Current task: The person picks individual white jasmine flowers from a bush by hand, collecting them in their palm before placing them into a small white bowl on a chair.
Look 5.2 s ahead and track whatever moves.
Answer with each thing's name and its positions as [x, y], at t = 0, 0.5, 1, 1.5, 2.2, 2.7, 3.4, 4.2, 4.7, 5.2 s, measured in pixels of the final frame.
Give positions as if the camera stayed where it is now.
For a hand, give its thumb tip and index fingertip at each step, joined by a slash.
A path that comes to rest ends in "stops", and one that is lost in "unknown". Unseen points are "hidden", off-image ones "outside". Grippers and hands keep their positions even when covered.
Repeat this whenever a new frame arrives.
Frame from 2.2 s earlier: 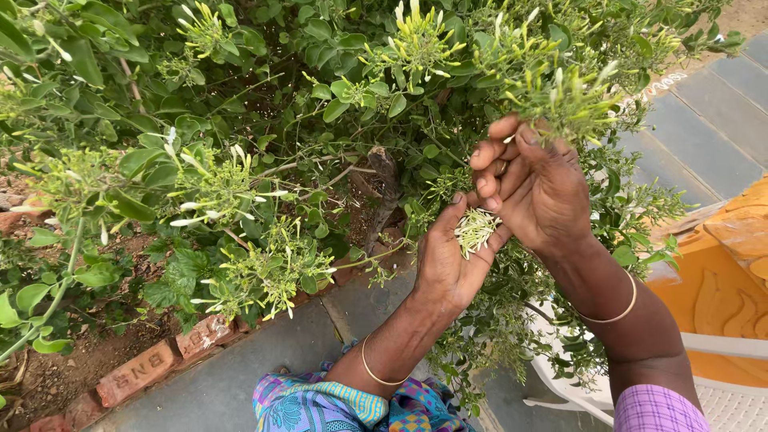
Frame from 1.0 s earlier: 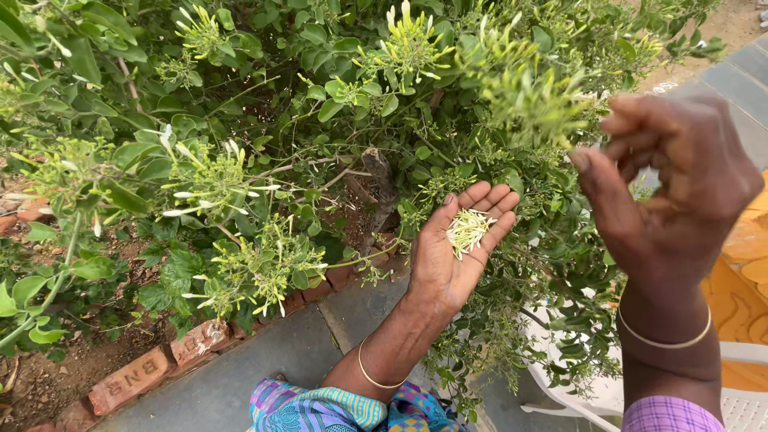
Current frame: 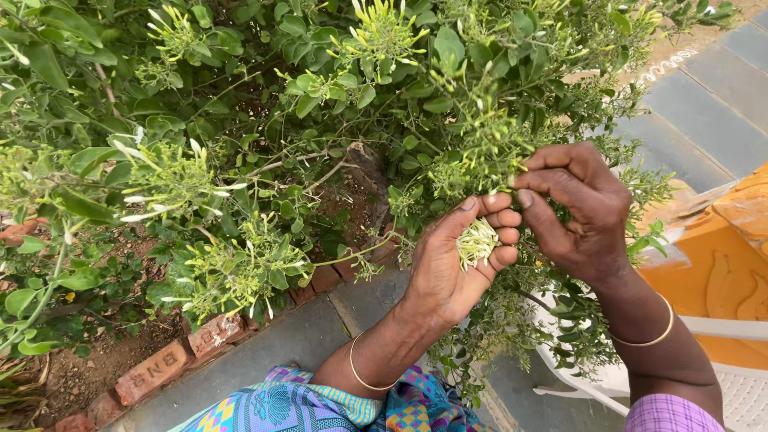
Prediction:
handful of white jasmine buds: [476, 242] [491, 242] [496, 244] [497, 240] [490, 247] [489, 249] [490, 250] [488, 247] [486, 251] [483, 254]
left hand: [467, 201]/[500, 202] [490, 202]/[514, 205] [497, 205]/[512, 205] [497, 204]/[506, 199] [494, 206]/[499, 212] [490, 212]/[500, 217] [493, 216]/[502, 220] [487, 215]/[498, 210] [488, 215]/[496, 221] [483, 219]/[494, 219]
right hand: [526, 188]/[519, 178] [527, 189]/[515, 181] [501, 229]/[513, 171] [500, 207]/[498, 188] [506, 249]/[500, 230] [524, 124]/[528, 102] [501, 131]/[488, 125] [496, 238]/[489, 218] [476, 94]/[477, 82] [512, 218]/[512, 202]

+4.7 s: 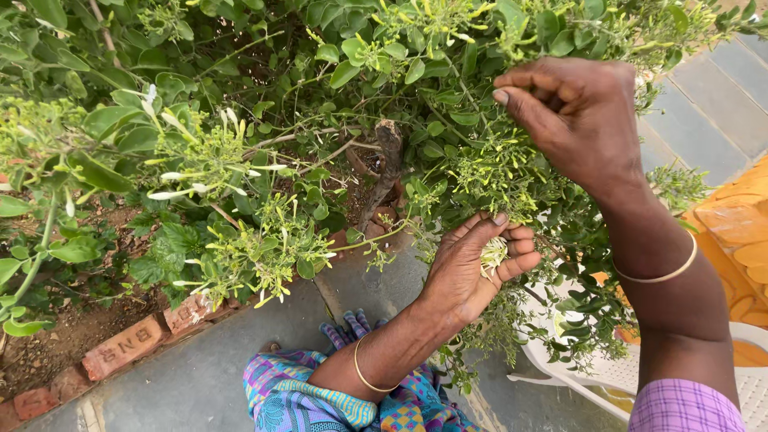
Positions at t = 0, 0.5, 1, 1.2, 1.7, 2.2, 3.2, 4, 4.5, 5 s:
handful of white jasmine buds: [493, 254] [490, 258] [485, 261] [484, 262] [480, 261] [480, 264] [476, 264] [476, 264] [480, 257] [472, 267]
left hand: [498, 219]/[505, 225] [493, 222]/[503, 223] [488, 227]/[494, 231] [488, 228]/[495, 231] [484, 228]/[490, 231] [484, 230]/[492, 232] [480, 232]/[485, 234] [479, 232]/[486, 234] [480, 226]/[489, 227] [473, 232]/[482, 234]
right hand: [505, 93]/[506, 81] [529, 225]/[530, 208] [555, 95]/[563, 41] [562, 82]/[575, 36] [570, 79]/[583, 57] [575, 61]/[569, 63] [549, 112]/[546, 108] [553, 110]/[550, 104] [523, 255]/[522, 245] [632, 73]/[644, 63]

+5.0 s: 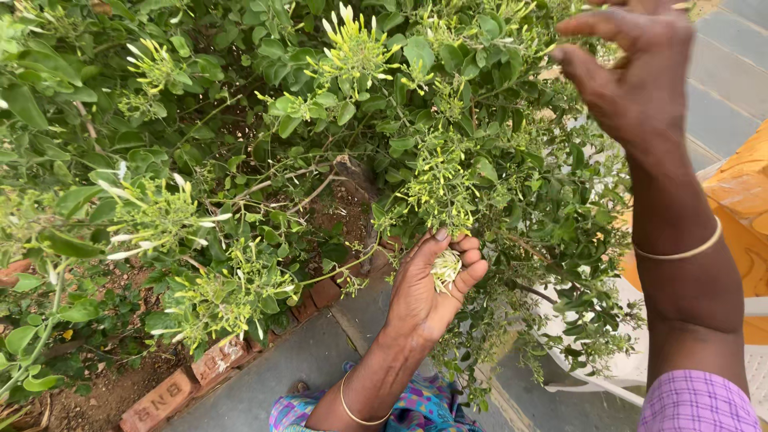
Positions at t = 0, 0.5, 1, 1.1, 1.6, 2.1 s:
right hand: [557, 52]/[565, 41] [562, 16]/[562, 17] [535, 41]/[522, 23] [540, 41]/[523, 28] outside [581, 59]/[585, 77]

